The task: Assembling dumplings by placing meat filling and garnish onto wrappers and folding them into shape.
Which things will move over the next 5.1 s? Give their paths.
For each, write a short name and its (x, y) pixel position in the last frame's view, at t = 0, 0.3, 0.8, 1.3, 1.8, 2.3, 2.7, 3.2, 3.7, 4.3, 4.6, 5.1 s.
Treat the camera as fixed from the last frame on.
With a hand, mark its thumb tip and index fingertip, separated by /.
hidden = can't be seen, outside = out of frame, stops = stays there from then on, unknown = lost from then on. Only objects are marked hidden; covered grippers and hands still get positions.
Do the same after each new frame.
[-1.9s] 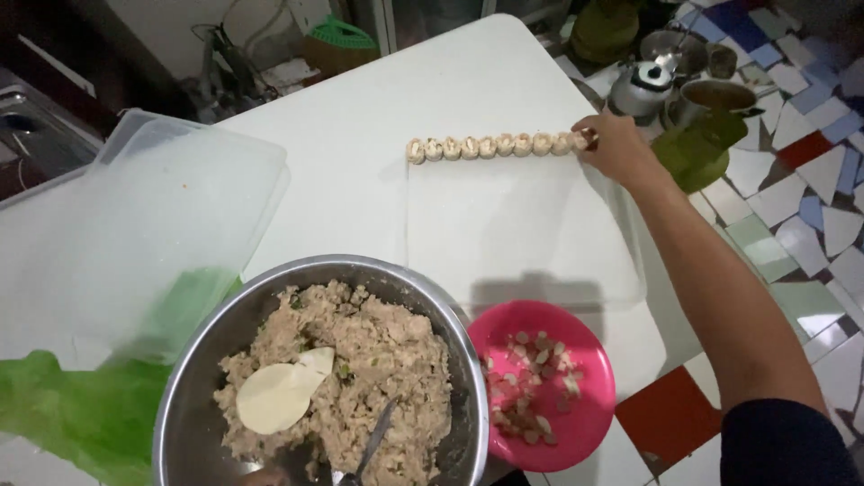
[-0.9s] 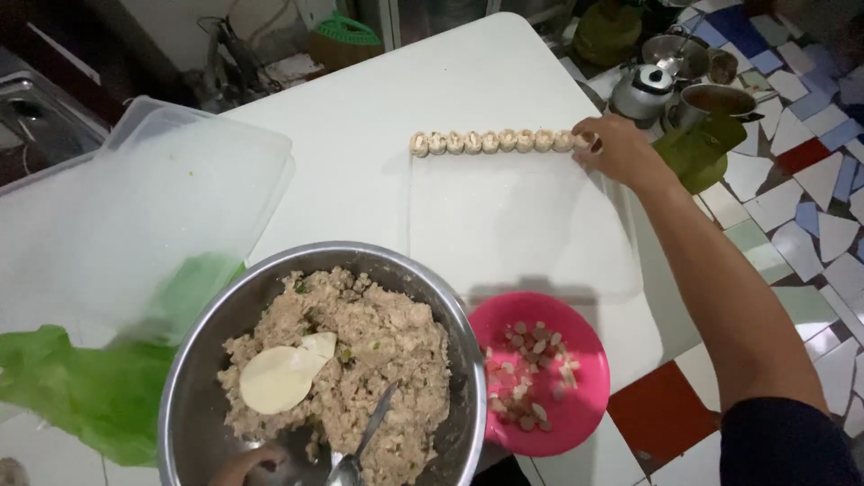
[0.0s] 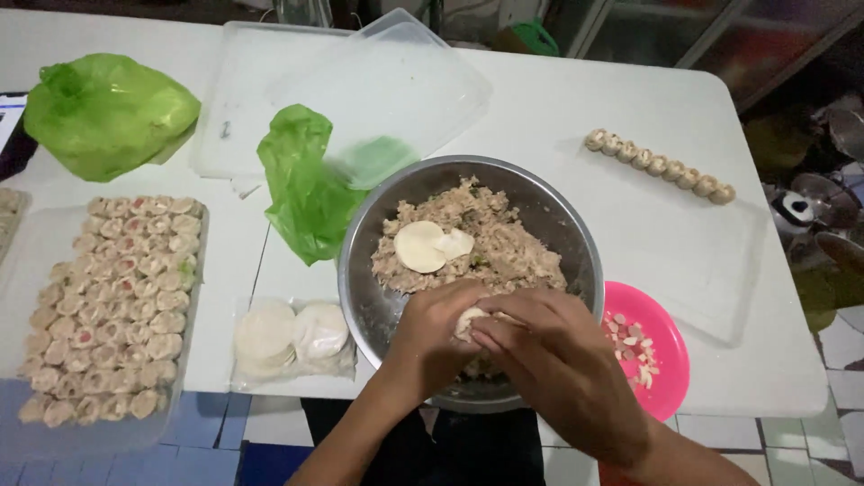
metal spoon: (455, 337) (455, 337) (455, 337) (455, 337) (429, 318) (404, 299) (403, 296) (424, 314) (419, 305) (425, 316) (429, 322) (468, 345)
small meat dumpling: (471, 324) (455, 321) (444, 312) (376, 256) (360, 248) (342, 249) (341, 250) (336, 244) (351, 242) (351, 248) (324, 274) (402, 327)
left hand: (492, 333)/(496, 319) (471, 323)/(481, 316) (456, 321)/(467, 313) (420, 255)/(388, 256) (404, 235)/(383, 248) (377, 224)/(363, 253) (380, 223)/(361, 252) (375, 235)/(354, 246) (393, 230)/(369, 240) (395, 235)/(368, 249) (376, 269)/(350, 277) (416, 343)/(423, 342)
right hand: (480, 343)/(479, 323) (462, 339)/(458, 315) (450, 342)/(452, 325) (495, 267)/(491, 260) (473, 314)/(473, 308) (434, 340)/(427, 317) (423, 334)/(429, 327) (439, 322)/(439, 342) (437, 320)/(445, 325) (419, 334)/(427, 331) (441, 332)/(442, 351) (490, 337)/(515, 354)

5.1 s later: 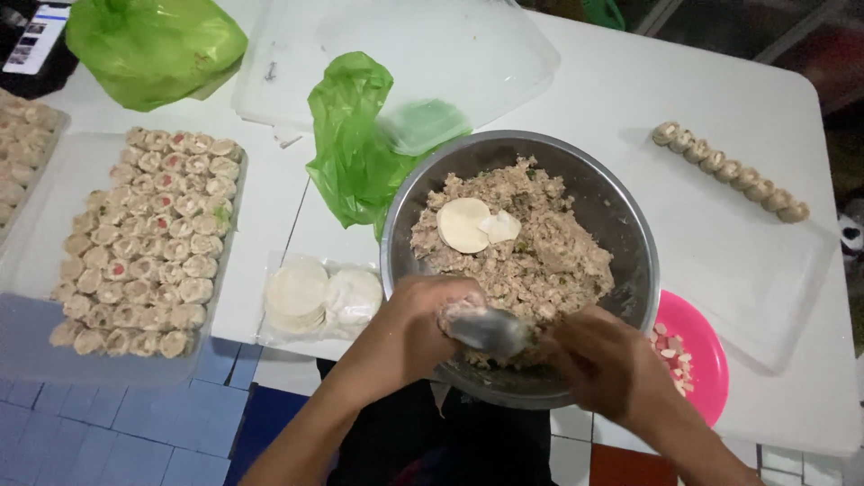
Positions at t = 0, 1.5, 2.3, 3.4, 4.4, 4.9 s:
metal spoon: (510, 339) (535, 276) (536, 316) (509, 305) (484, 346) (484, 346)
small meat dumpling: (455, 315) (465, 256) hidden hidden (422, 248) (446, 269)
left hand: (466, 333)/(478, 334) (502, 296)/(484, 257) (484, 290)/(495, 265) (496, 294)/(493, 274) (476, 253)/(441, 251) (484, 287)/(454, 278)
right hand: (545, 338)/(569, 360) (560, 300)/(565, 305) (565, 326)/(552, 358) (532, 319)/(543, 342) (547, 274)/(551, 264) (700, 371)/(697, 364)

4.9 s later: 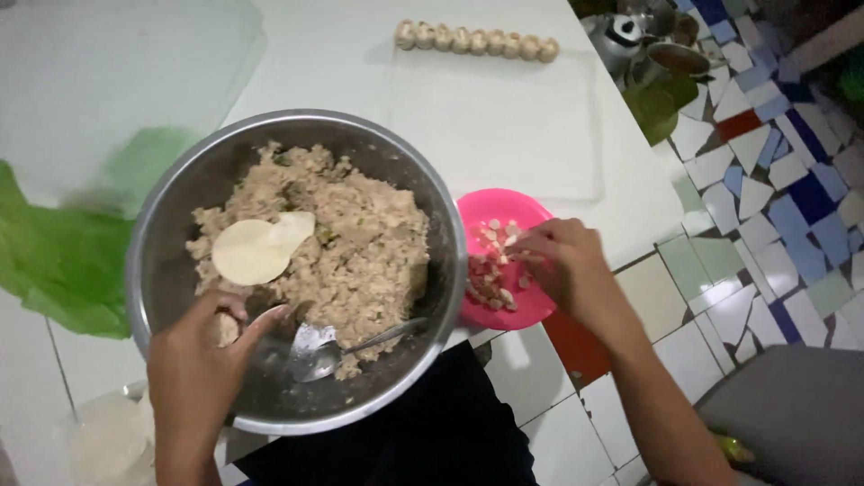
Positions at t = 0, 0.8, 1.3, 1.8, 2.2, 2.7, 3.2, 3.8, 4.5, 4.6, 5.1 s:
small meat dumpling: (223, 329) (237, 345) (309, 341) (278, 344) (252, 347) (259, 362) (202, 370) (233, 352) (486, 137) (549, 76) (570, 51)
left hand: (282, 316)/(241, 330) (290, 335)/(263, 349) (355, 336)/(342, 323) (349, 338)/(336, 334) (314, 338)/(292, 328) (329, 346)/(308, 334) (198, 424)/(271, 338) (65, 380)/(237, 245) (216, 368)/(253, 294) (232, 384)/(242, 330) unknown
right hand: (520, 253)/(513, 249) (502, 249)/(498, 246) (362, 368)/(345, 344) (294, 344)/(305, 322) (320, 341)/(280, 360) (306, 365)/(277, 364) (299, 349)/(268, 328) (267, 374)/(221, 313) (501, 137)/(483, 120) (551, 90)/(542, 64) (569, 68)/(561, 38)

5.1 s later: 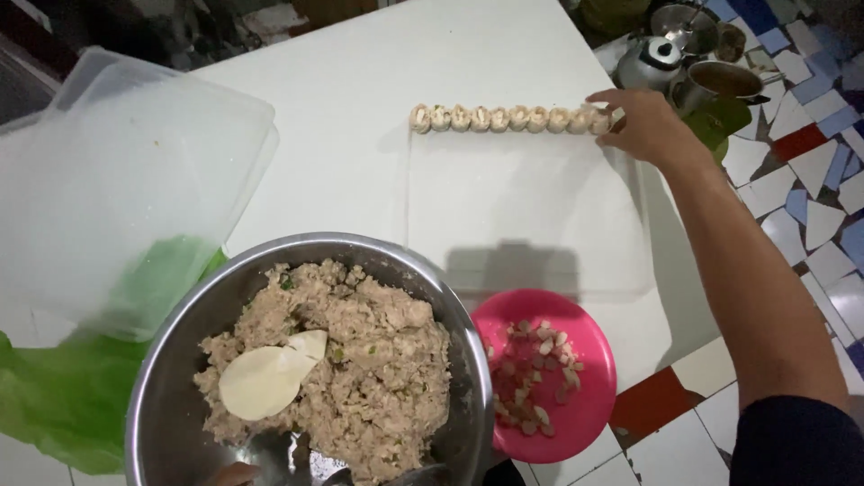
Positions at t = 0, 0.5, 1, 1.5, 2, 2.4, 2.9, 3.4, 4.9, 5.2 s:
metal spoon: (385, 478) (385, 478) (385, 478) (335, 483) (274, 465) hidden hidden hidden (277, 479) (264, 424)
round dumpling wrapper: (305, 347) (305, 347) (289, 352) (292, 338) (192, 375) (89, 408) (76, 402) (87, 397) (238, 461) outside
right hand: (600, 139)/(589, 107) (598, 142)/(594, 112) (370, 379)/(370, 362) (348, 478)/(359, 475) outside/(279, 477) outside outside outside outside outside

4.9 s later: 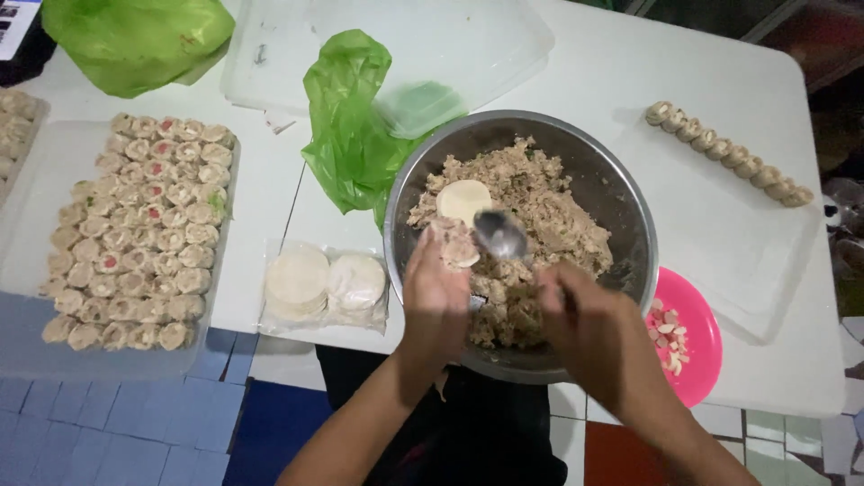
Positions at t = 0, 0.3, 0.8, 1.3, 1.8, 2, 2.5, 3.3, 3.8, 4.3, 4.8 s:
metal spoon: (520, 254) (557, 208) (643, 232) (556, 271) (572, 270) (552, 275) (560, 266) (567, 264) (535, 295) (591, 291) (579, 300)
round dumpling wrapper: (455, 243) (503, 252) (504, 281) (488, 252) (474, 226) (450, 242) hidden hidden (466, 269) (467, 255) (471, 264)
left hand: (439, 241)/(448, 223) (505, 282)/(489, 233) (557, 291)/(540, 240) (491, 263)/(479, 229) (500, 261)/(496, 220) (485, 256)/(493, 234) (516, 275)/(510, 229) (517, 278)/(511, 234) (485, 279)/(499, 258) (503, 293)/(476, 261) (497, 284)/(510, 258)
right hand: (542, 279)/(537, 300) (527, 271)/(523, 264) (566, 300)/(575, 302) (567, 294)/(577, 308) (573, 291)/(577, 281) (560, 299)/(581, 290) (556, 289)/(582, 285) (557, 282)/(588, 290) (536, 308)/(521, 308) (619, 339)/(620, 331) (582, 319)/(602, 338)

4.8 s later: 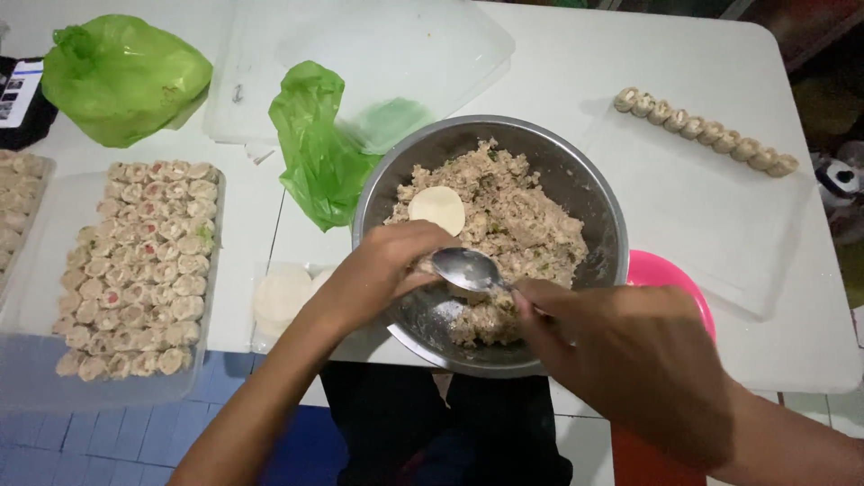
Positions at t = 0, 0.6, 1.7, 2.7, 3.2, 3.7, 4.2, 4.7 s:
metal spoon: (497, 283) (484, 258) (481, 262) (491, 255) (438, 266) (502, 237) (525, 255) (507, 258)
round dumpling wrapper: (425, 265) hidden hidden (415, 242) (398, 248) (381, 255) (397, 264) (441, 246)
left hand: (453, 281)/(461, 254) (474, 282)/(465, 235) (467, 260)/(459, 247) (433, 269)/(439, 227) (471, 302)/(474, 259) (423, 291)/(404, 262) (429, 297)/(414, 274) (467, 275)/(462, 245)
right hand: (521, 304)/(544, 320) (504, 286)/(530, 291) (507, 274)/(512, 294) (515, 274)/(506, 264) (452, 290)/(445, 267) (517, 265)/(511, 245) (556, 281)/(559, 280) (527, 281)/(539, 287)

